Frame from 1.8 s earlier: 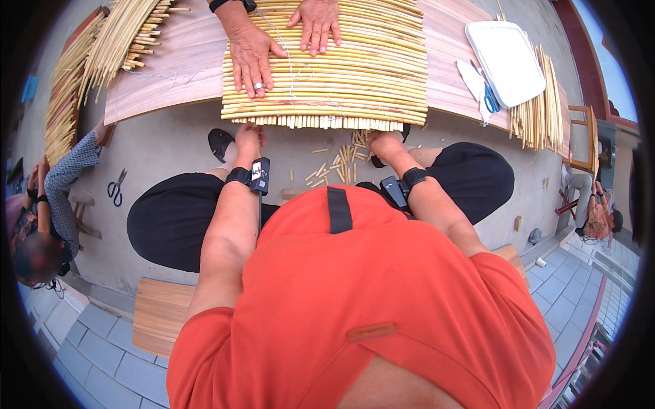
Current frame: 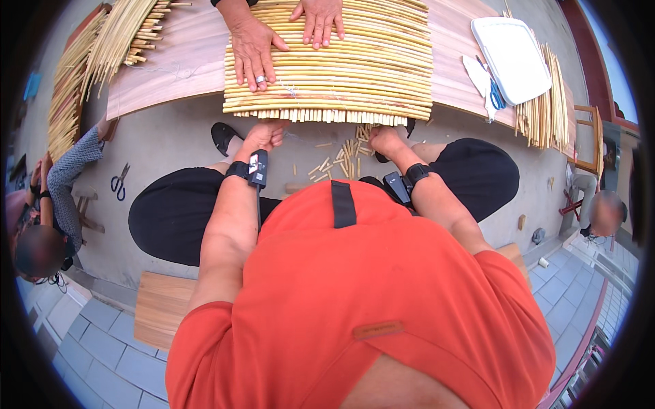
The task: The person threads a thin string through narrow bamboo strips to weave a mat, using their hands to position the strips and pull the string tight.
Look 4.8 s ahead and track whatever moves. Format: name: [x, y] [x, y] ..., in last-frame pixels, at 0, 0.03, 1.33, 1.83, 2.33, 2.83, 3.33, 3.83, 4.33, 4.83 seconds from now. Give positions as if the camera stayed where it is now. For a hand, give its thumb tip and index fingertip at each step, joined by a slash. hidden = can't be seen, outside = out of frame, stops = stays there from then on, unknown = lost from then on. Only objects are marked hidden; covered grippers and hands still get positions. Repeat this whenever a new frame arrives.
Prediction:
thin white string with needle: [295, 136] [292, 135] [311, 130] [291, 131] [288, 133] [290, 133] [290, 132] [286, 134] [267, 133] [266, 126]
left hand: [278, 122]/[287, 117] [273, 130]/[279, 126] [282, 115]/[282, 116] [277, 120]/[278, 123] [262, 115]/[261, 119] [257, 117]/[257, 121] [257, 104]/[260, 109] [243, 98]/[242, 98] [217, 114]/[218, 107] [237, 95]/[243, 99]
right hand: [370, 141]/[372, 140] [369, 140]/[371, 139] [327, 128]/[330, 129] [299, 103]/[303, 104] [300, 101]/[305, 106] [299, 101]/[303, 106] [299, 100]/[302, 107] [297, 105]/[300, 108] [280, 88]/[282, 85] [267, 84]/[268, 85]

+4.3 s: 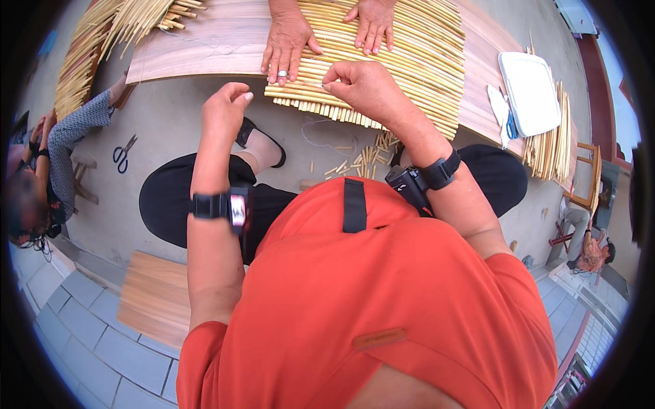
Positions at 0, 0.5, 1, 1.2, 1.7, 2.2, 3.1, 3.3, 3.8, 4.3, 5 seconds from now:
thin white string with needle: [309, 127] [305, 120] [303, 119] [301, 119] [301, 119] [301, 116] [296, 116] [300, 115] [305, 119] stops
left hand: [253, 99]/[254, 92] [274, 84]/[278, 89] [280, 85]/[285, 88] [281, 84]/[286, 87] [280, 86]/[282, 90] stops
right hand: [331, 85]/[331, 83] [314, 79]/[314, 79] [308, 79]/[306, 82] [300, 76]/[303, 80] [298, 76]/[299, 78] [299, 73]/[297, 75] [291, 82]/[288, 83] [294, 76]/[293, 75] [289, 80]/[285, 75] [292, 81]/[291, 72] [289, 80]/[285, 74]

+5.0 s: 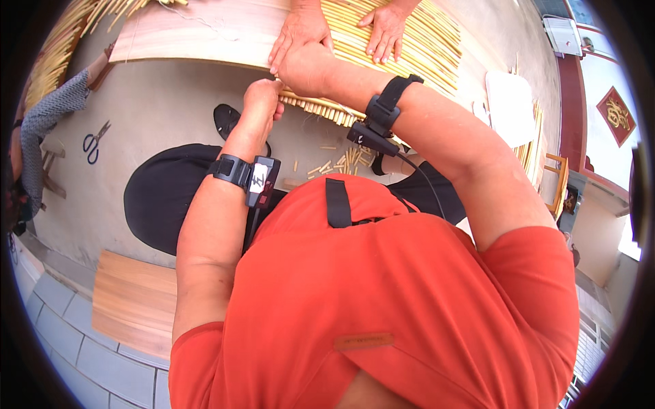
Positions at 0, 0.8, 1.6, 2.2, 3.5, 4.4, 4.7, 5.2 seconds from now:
thin white string with needle: [307, 121] [303, 120] [305, 100] [306, 84] [301, 100] [305, 97] [300, 109] [283, 137]
left hand: [281, 83]/[284, 90] [275, 82]/[276, 90] [257, 78]/[261, 82] [273, 94]/[278, 87] [267, 91]/[270, 86] [243, 87]/[243, 81] [257, 87]/[261, 92] [262, 90]/[267, 96]
right hand: [291, 77]/[286, 70] [282, 89]/[282, 80] [302, 75]/[298, 64] [329, 90]/[323, 90] [268, 126]/[270, 109] [275, 115]/[274, 102] [277, 135]/[274, 127] [278, 169]/[272, 164]

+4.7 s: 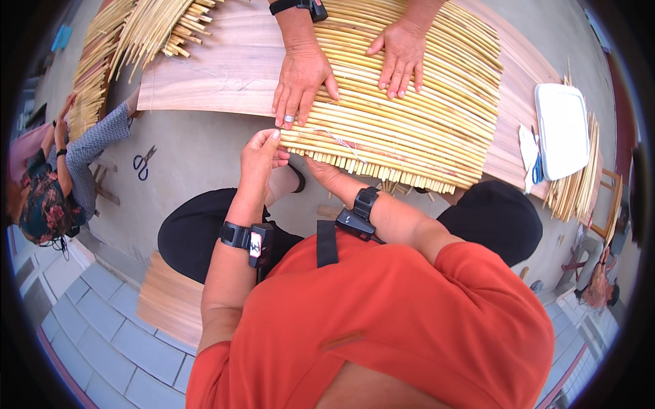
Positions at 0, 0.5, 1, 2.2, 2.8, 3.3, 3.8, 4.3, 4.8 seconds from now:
thin white string with needle: [333, 138] [318, 165] [317, 153] [328, 167] [331, 163] [331, 169] [344, 139] [342, 137] [313, 171]
left hand: [274, 131]/[280, 133] [278, 134]/[284, 139] [271, 130]/[279, 133] [291, 146]/[290, 136] [286, 155]/[286, 146] [294, 125]/[297, 119] [302, 127]/[311, 123] [303, 140]/[305, 134] [310, 144]/[319, 137]
right hand: [309, 166]/[307, 156] [310, 198]/[306, 191] [338, 195]/[334, 191] [313, 201]/[312, 199] [327, 202]/[327, 201] [351, 203]/[356, 194] [345, 129]/[343, 125] [344, 124]/[342, 122] [312, 167]/[302, 159]

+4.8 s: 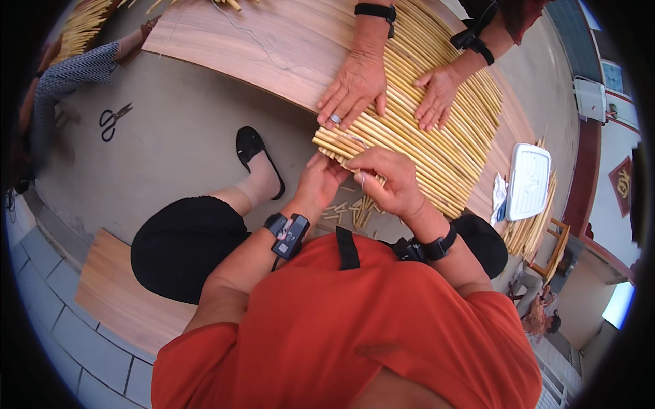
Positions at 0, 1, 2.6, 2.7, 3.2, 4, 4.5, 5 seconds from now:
thin white string with needle: [362, 180] [359, 170] [343, 171] [342, 171] hidden hidden [347, 159] [351, 160]
left hand: [326, 149]/[335, 144] [319, 133]/[331, 121] [321, 126]/[333, 117] [320, 126]/[332, 117] [333, 127]/[346, 120] [336, 123]/[348, 116] [323, 130]/[332, 124] [234, 97]/[235, 86]
right hand: [362, 176]/[354, 165] [359, 161]/[356, 154] [339, 135]/[337, 120] [337, 135]/[335, 120] [339, 142]/[341, 123] [336, 139]/[337, 118] [376, 135]/[373, 128] [342, 214]/[334, 189]

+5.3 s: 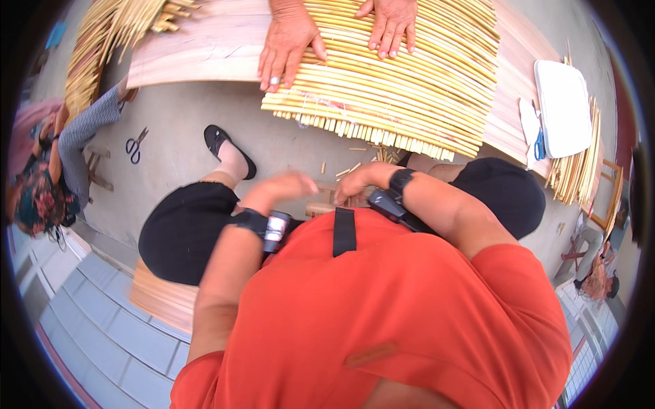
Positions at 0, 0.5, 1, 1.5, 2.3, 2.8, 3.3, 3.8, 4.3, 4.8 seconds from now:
thin white string with needle: [305, 115] [305, 115] [305, 115] [305, 115] [308, 115] [290, 149] [297, 143] [301, 159] [320, 154] [334, 160]
small wooden stool: [323, 199] [301, 193] [278, 188] [258, 182] [266, 183] stops
left hand: [312, 189]/[313, 190] [287, 204]/[285, 211] [294, 205]/[293, 209] [233, 203]/[234, 203] [269, 96]/[276, 98] [271, 96]/[276, 97] [271, 101]/[279, 95] [276, 117]/[284, 121] [278, 152]/[273, 145] [335, 107]/[339, 107]
right hand: [341, 203]/[343, 208] [292, 179]/[291, 183] [334, 207]/[343, 219] [268, 196]/[273, 199] [284, 105]/[287, 93] [272, 146]/[272, 136] [304, 177]/[301, 174] [345, 171]/[348, 174] [346, 171]/[345, 172] [366, 162]/[362, 162]

